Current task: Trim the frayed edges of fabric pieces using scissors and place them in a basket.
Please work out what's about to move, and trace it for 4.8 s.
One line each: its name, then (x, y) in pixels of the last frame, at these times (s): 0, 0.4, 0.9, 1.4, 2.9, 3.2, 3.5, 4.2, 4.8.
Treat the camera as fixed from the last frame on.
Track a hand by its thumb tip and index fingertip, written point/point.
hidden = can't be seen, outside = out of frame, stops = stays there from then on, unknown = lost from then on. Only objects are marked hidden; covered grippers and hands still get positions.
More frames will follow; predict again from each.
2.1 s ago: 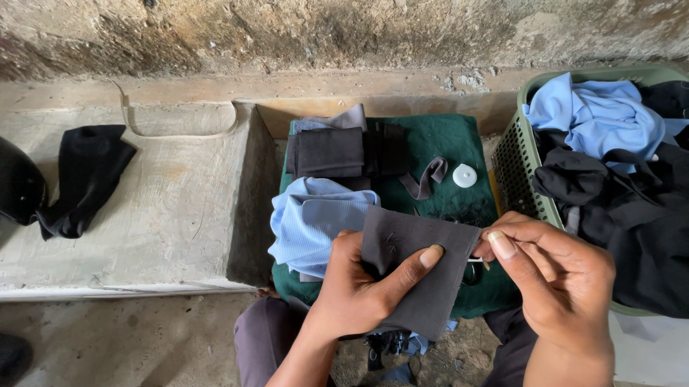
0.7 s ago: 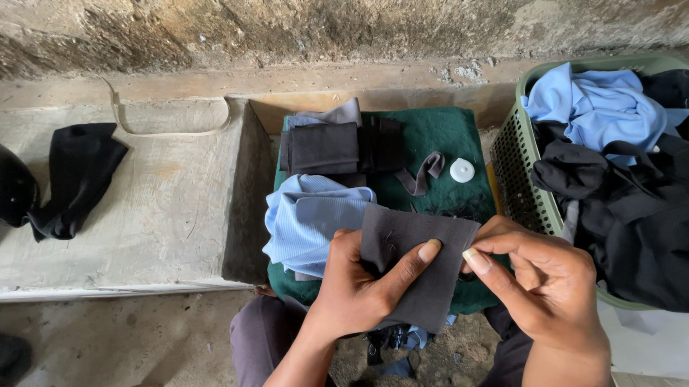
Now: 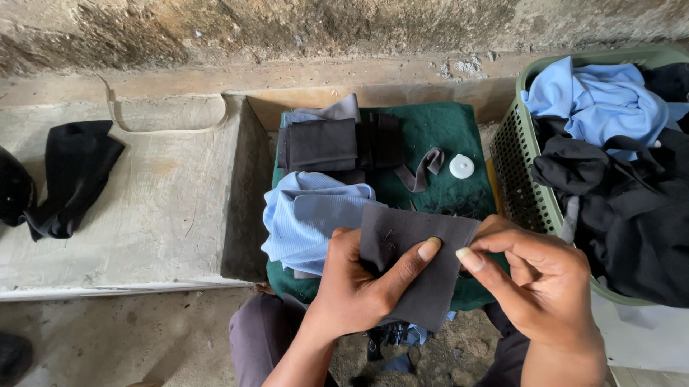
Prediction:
dark gray fabric piece: (417, 267) (408, 261) (405, 260) (405, 261) (402, 256) (399, 254) stops
left hand: (431, 246)/(408, 268) (424, 240)/(389, 270) (421, 233)/(380, 267) (421, 234)/(380, 266) (419, 228)/(387, 263) (416, 227)/(406, 253) (414, 225)/(395, 257) (416, 223)/(383, 260) (413, 224)/(384, 257)
right hand: (465, 255)/(469, 257) (482, 240)/(480, 251) (464, 263)/(466, 274) (466, 263)/(459, 269) (462, 259)/(451, 265) (448, 287)/(446, 292) (456, 280)/(446, 287) (477, 248)/(467, 250) (508, 196)/(515, 187)

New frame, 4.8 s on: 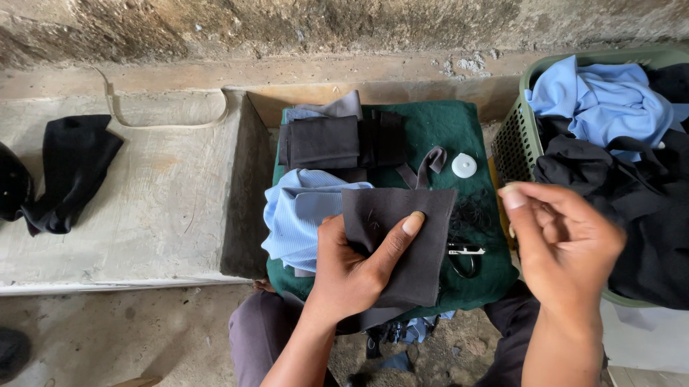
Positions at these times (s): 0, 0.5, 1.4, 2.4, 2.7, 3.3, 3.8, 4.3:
dark gray fabric piece: (396, 247) (413, 255) (425, 280) (429, 291) stops
left hand: (414, 219)/(384, 253) (431, 231)/(416, 247) (446, 273)/(408, 284) (445, 267)/(445, 278) (445, 268)/(436, 285) (442, 268)/(424, 288) (443, 268)/(418, 287) (443, 269)/(429, 287)
right hand: (510, 193)/(516, 184) (472, 239)/(468, 205) (468, 252)/(468, 255) (469, 255)/(462, 254) (467, 257)/(462, 254) (468, 254)/(460, 252) (466, 259)/(467, 267) (467, 258)/(464, 261)

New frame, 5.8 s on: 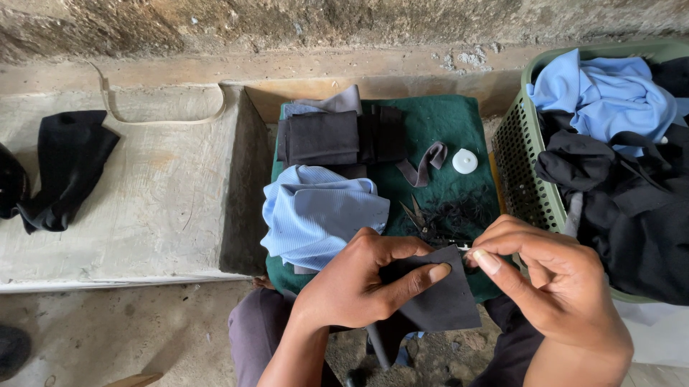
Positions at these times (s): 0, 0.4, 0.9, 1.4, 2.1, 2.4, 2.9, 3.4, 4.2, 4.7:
left hand: (444, 269)/(410, 286) (445, 271)/(424, 290) (441, 268)/(413, 287) (441, 266)/(397, 284) (442, 267)/(398, 283) (440, 264)/(392, 280) (437, 263)/(389, 278) (437, 263)/(404, 283) (437, 261)/(390, 279) (443, 265)/(393, 280)
right hand: (479, 258)/(472, 256) (469, 260)/(469, 266) (469, 269)/(462, 272) (468, 270)/(465, 272) (472, 260)/(468, 260) (496, 238)/(487, 246) (469, 276)/(462, 279) (470, 274)/(462, 277) (497, 244)/(490, 250) (466, 259)/(463, 262)

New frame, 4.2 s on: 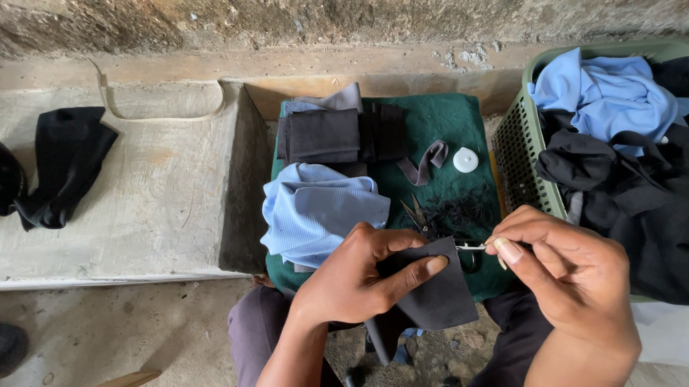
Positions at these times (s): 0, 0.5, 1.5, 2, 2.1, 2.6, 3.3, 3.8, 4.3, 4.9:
left hand: (442, 261)/(393, 279) (447, 264)/(396, 279) (444, 259)/(441, 267) (446, 263)/(423, 280) (443, 263)/(433, 272) (446, 263)/(404, 281) (446, 271)/(402, 285) (445, 269)/(410, 285) (444, 268)/(404, 286) (445, 269)/(397, 283)
right hand: (501, 244)/(493, 249) (469, 258)/(466, 261) (479, 250)/(464, 237) (473, 249)/(464, 251) (482, 243)/(471, 248) (470, 260)/(462, 263) (471, 266)/(465, 266) (474, 266)/(465, 260) (474, 268)/(469, 268) (472, 273)/(468, 270)

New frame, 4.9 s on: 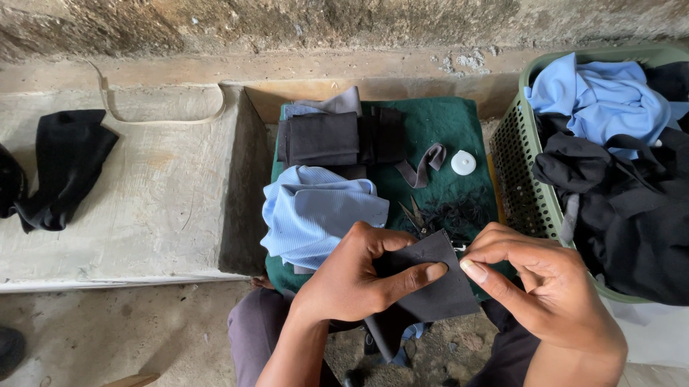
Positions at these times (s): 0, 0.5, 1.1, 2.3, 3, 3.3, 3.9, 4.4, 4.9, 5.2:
dark gray fabric piece: (422, 282) (422, 264) (419, 199) (416, 193) (413, 194) (415, 193) (409, 181) (413, 185) (412, 186) (410, 178)
left hand: (442, 269)/(395, 283) (454, 252)/(403, 266) (438, 186)/(388, 199) (434, 176)/(386, 188) (436, 175)/(390, 190) (436, 177)/(387, 188) (431, 168)/(386, 185) (429, 173)/(402, 184) (428, 173)/(401, 184) (428, 174)/(412, 182)
right hand: (469, 272)/(465, 270) (470, 252)/(460, 255) (469, 184)/(460, 190) (452, 185)/(448, 192) (458, 181)/(449, 187) (453, 183)/(451, 187) (493, 149)/(487, 153) (461, 185)/(455, 196) (462, 191)/(456, 196) (472, 179)/(460, 189)

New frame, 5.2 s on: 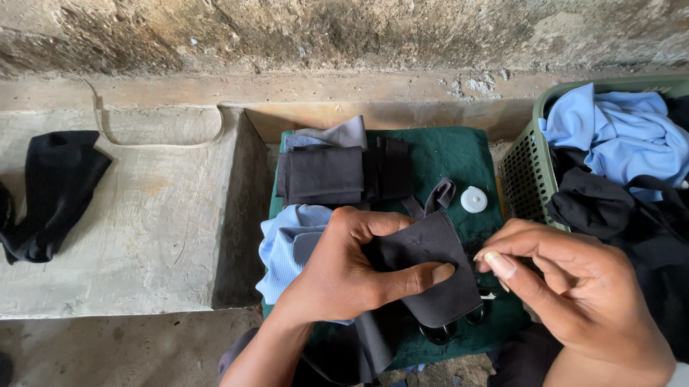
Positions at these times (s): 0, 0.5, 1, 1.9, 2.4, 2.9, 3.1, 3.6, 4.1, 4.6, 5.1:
left hand: (448, 269)/(429, 274) (449, 274)/(432, 273) (452, 272)/(411, 279) (447, 267)/(429, 264) (445, 267)/(431, 264) (448, 270)/(445, 255) (451, 275)/(445, 259) (455, 282)/(456, 257) (443, 240)/(446, 254) (444, 244)/(446, 259) (446, 241)/(444, 239)
right hand: (496, 262)/(481, 269) (478, 264)/(477, 268) (548, 215)/(539, 220) (491, 269)/(503, 278) (484, 271)/(489, 282) (510, 250)/(495, 258) (492, 263)/(478, 236) (486, 245)/(489, 261) (500, 240)/(502, 251) (509, 228)/(505, 236) (490, 242)/(492, 256)

